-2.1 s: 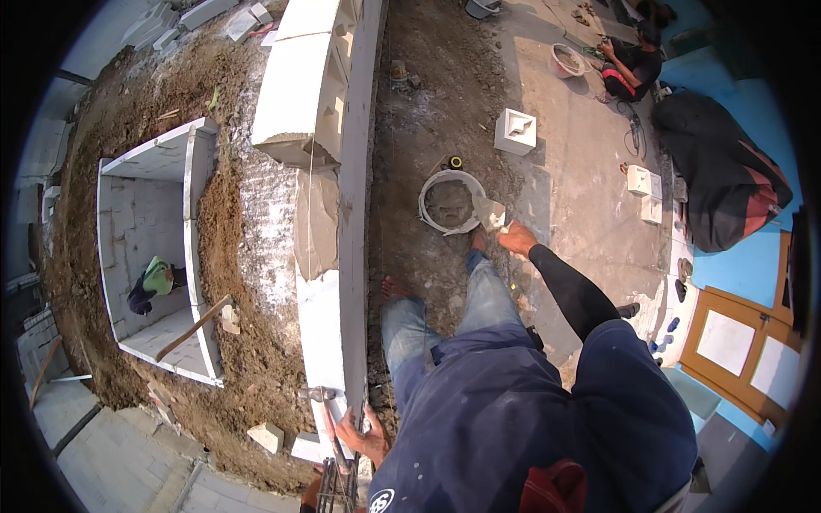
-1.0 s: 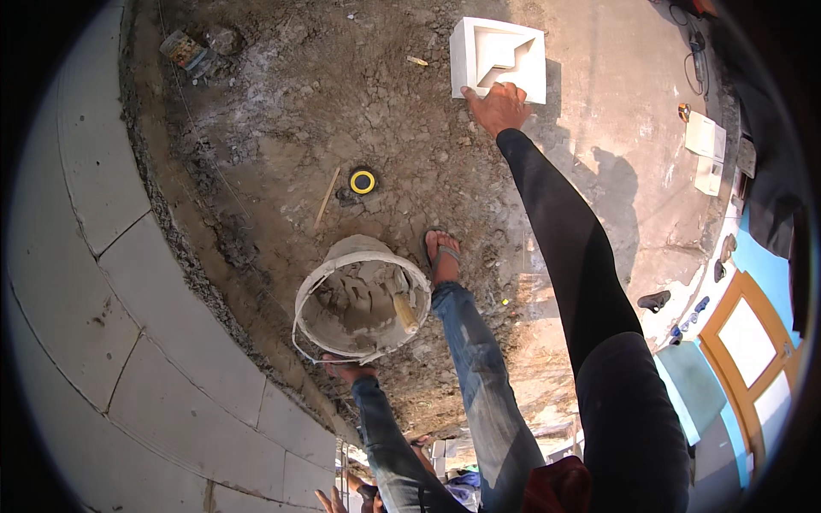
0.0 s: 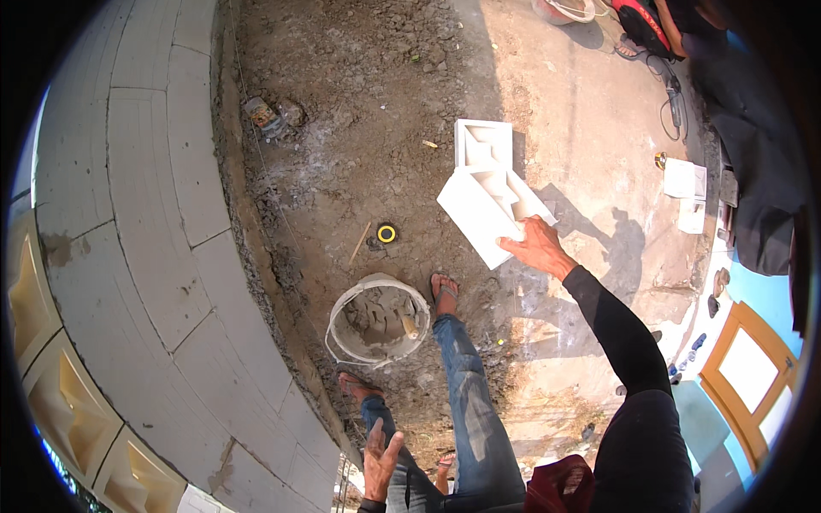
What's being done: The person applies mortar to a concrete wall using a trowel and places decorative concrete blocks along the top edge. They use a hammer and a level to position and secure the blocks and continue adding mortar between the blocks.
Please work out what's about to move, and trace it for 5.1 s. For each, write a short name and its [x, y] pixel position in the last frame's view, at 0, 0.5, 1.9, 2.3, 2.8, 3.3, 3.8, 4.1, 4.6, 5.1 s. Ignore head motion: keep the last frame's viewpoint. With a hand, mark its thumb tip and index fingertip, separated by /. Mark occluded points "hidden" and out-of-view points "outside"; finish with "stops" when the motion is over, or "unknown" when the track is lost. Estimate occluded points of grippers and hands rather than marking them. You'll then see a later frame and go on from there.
cream decorative concrete block: [495, 212] [331, 499] hidden outside outside outside outside outside stops
left hand: [400, 434]/[377, 417] [357, 482]/[325, 462] unknown
right hand: [501, 243]/[520, 236] [376, 504]/[388, 487] outside/[396, 471] [282, 509]/[278, 485] [222, 499]/[221, 478] [225, 493]/[222, 473] [225, 486]/[223, 467] [226, 481]/[225, 461] stops

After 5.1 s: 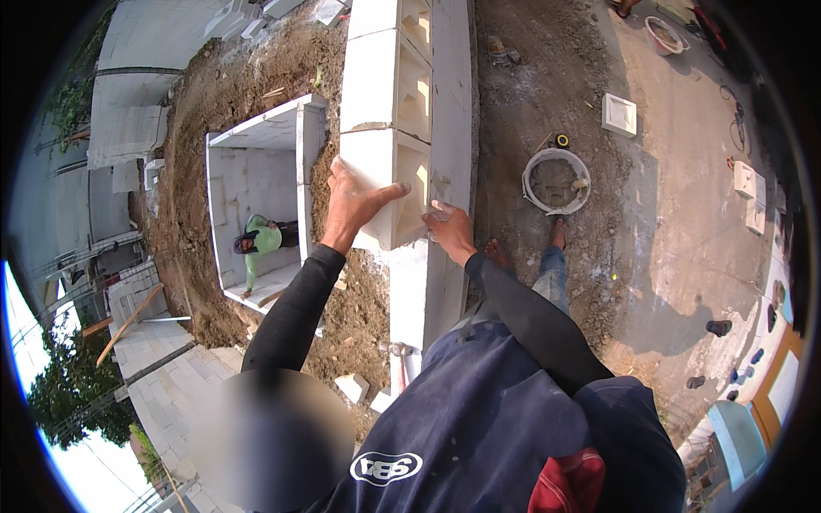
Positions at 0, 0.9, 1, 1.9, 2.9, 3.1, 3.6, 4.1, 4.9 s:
cream decorative concrete block: [385, 187] [403, 183] [397, 187] [401, 177] [387, 186] [392, 182] [393, 179] [398, 179] [391, 180]
red-handled claw hammer: [402, 364] [402, 364] [402, 364] [402, 364] [412, 381] [429, 347] [560, 244] [444, 224] [487, 197]
left hand: [405, 190]/[352, 161] [364, 143]/[361, 138] [363, 144]/[360, 141] [367, 134]/[373, 132] [360, 141]/[368, 142] [365, 136]/[373, 137] [364, 134]/[368, 135] [364, 133]/[367, 132] [356, 137]/[348, 135]
right hand: [425, 215]/[432, 201] [433, 215]/[443, 202] [433, 215]/[444, 202] [447, 209]/[455, 198] [434, 352]/[428, 346] [479, 332]/[472, 320] [586, 326]/[604, 305] [496, 310]/[521, 274] [521, 268]/[522, 260]

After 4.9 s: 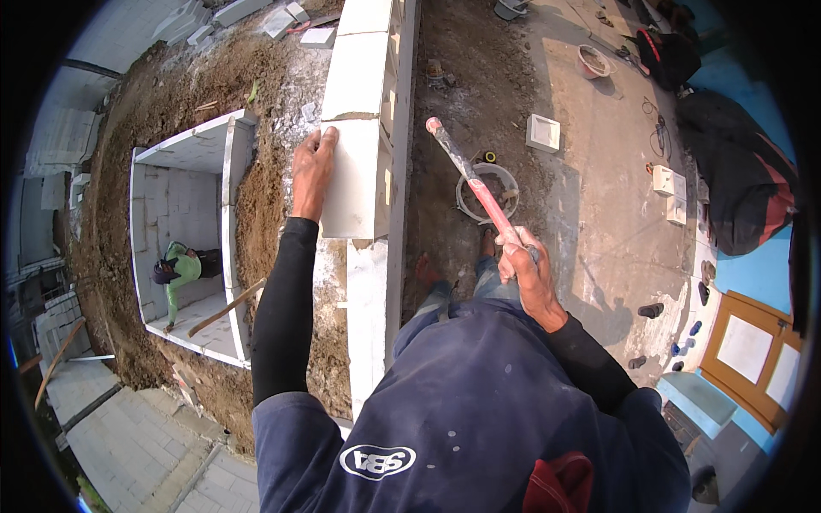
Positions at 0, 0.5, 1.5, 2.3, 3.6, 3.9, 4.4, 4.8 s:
red-handled claw hammer: [475, 183] [439, 228] [437, 220] [445, 235] [469, 207] [476, 280] [425, 276] [429, 283]
left hand: [330, 130]/[314, 132] [328, 130]/[313, 134] [336, 128]/[332, 129] [340, 127]/[336, 134] [340, 126]/[342, 132] [344, 124]/[344, 134] [345, 123]/[344, 131] [338, 126]/[333, 132]
right hand: [504, 249]/[497, 245] [455, 253]/[454, 267] [462, 254]/[456, 263] [485, 263]/[475, 271] [509, 296]/[515, 268] [523, 323]/[531, 300] [487, 299]/[486, 271] [488, 317]/[495, 287]

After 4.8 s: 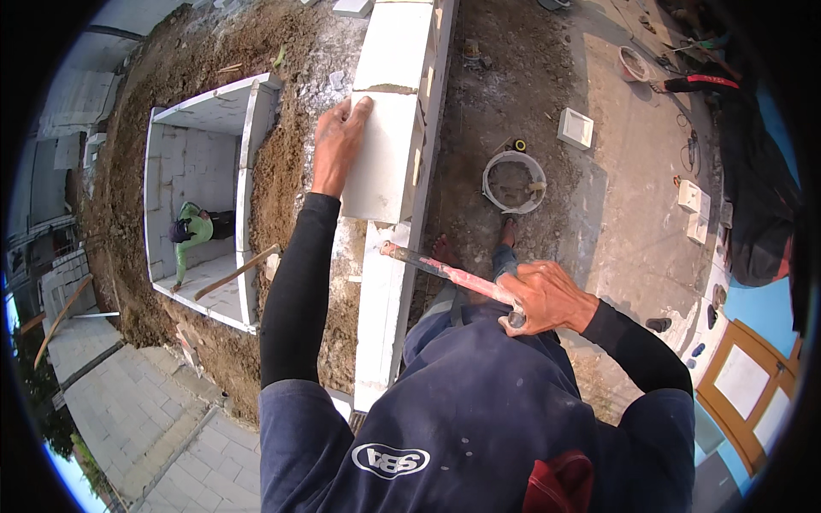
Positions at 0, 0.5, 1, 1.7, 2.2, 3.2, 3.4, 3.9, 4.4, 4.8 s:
red-handled claw hammer: [452, 274] [566, 282] [577, 311] [512, 282] [450, 282] [446, 287] [441, 272] [452, 270] [502, 295] [423, 315]
left hand: [373, 99]/[366, 104] [333, 98]/[290, 96] [426, 295]/[398, 279] [429, 209]/[367, 202] [428, 193]/[366, 196] [421, 215]/[384, 211] [396, 227]/[398, 211] [418, 214]/[385, 211] [420, 207]/[356, 202] [397, 319]/[385, 295]
right hand: [507, 317]/[518, 287] [572, 298]/[566, 311] [577, 313]/[580, 330] [547, 340]/[549, 306] [512, 330]/[498, 299] [512, 326]/[496, 293] [510, 319]/[495, 285] [511, 322]/[503, 281] [486, 348]/[489, 338] [429, 363]/[440, 353]

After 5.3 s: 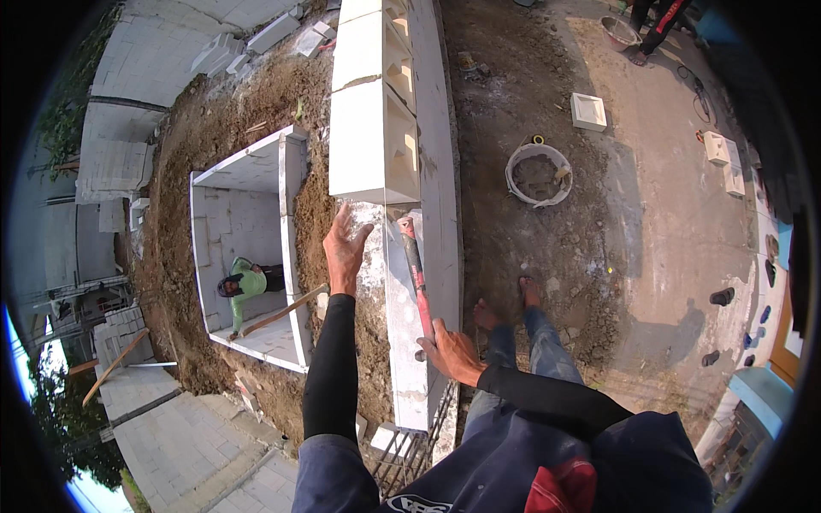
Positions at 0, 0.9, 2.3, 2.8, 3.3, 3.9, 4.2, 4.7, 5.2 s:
red-handled claw hammer: [418, 285] [404, 282] [410, 279] [414, 276] [418, 281] [433, 280] [438, 280] [606, 280] [602, 3]
left hand: [368, 226]/[346, 206] [375, 214]/[371, 214] [374, 214]/[367, 216] [378, 215]/[371, 213] [381, 219]/[380, 212] [393, 214]/[390, 205] [396, 208]/[393, 199] [408, 199]/[399, 185] [411, 208]/[401, 190]
right hand: [420, 344]/[435, 330] [404, 340]/[421, 334] [409, 336]/[426, 329] [413, 338]/[429, 333] [416, 336]/[434, 331] [428, 339]/[445, 331] [434, 333]/[450, 326] [603, 319]/[611, 300] outside

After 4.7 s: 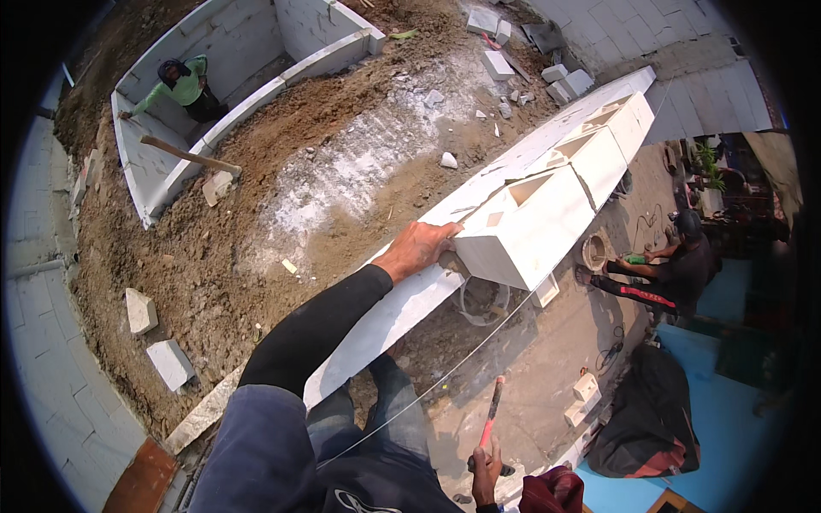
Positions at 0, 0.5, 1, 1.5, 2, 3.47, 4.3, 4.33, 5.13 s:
mason's trowel with wooden handle: [504, 312] [504, 312] [504, 312] [504, 312] [504, 312] [504, 312] [501, 312] [501, 311] [517, 325]
red-handled claw hammer: [490, 421] [672, 318] [592, 153] [572, 156] [635, 133] [444, 344] [445, 333] stops
left hand: [452, 246]/[463, 231] [448, 255]/[463, 238] [446, 260]/[463, 246] [447, 261]/[464, 246] [450, 265]/[458, 233] [393, 437]/[379, 413] [385, 411]/[367, 397] stops
right hand: [479, 448]/[487, 437] [710, 344]/[697, 343] [663, 68]/[645, 83] [575, 72]/[582, 97] [708, 105]/[692, 111] [421, 367]/[421, 359] [493, 318]/[493, 320] [493, 318]/[493, 320] [501, 355]/[502, 351]

